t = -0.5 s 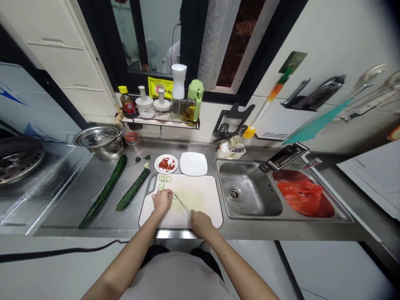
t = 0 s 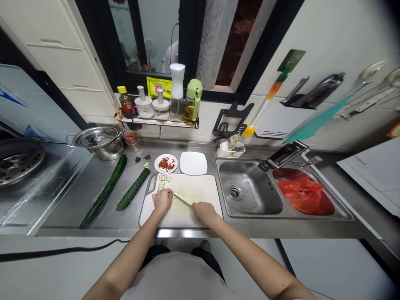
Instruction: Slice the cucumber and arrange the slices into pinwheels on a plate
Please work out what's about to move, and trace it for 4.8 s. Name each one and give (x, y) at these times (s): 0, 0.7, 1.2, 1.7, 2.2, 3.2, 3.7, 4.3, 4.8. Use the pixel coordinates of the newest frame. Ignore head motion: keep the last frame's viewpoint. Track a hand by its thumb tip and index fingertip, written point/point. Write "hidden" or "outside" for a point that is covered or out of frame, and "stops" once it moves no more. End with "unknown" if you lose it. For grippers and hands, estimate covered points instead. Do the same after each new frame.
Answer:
kitchen knife: (187, 203) (194, 199) (196, 200) (195, 200) (195, 200) (195, 200) (194, 200) (186, 209) (186, 210)
cucumber slice: (175, 195) (176, 194) (176, 195) (161, 193) hidden hidden hidden hidden hidden
cucumber slice: (169, 178) (169, 178) (169, 178) (169, 178) (169, 178) (172, 181) (176, 195) stops
left hand: (170, 194)/(173, 194) (171, 194)/(172, 194) (174, 195)/(176, 196) (158, 193)/(161, 190) (160, 190)/(160, 188) (168, 181)/(169, 180) (171, 194)/(174, 193) stops
right hand: (200, 209)/(196, 209) (203, 209)/(202, 210) (203, 211)/(202, 211) (202, 211)/(201, 212) (202, 211)/(201, 212) (202, 211)/(200, 213) (201, 212)/(200, 214) (196, 221)/(195, 223) (195, 221)/(194, 223)

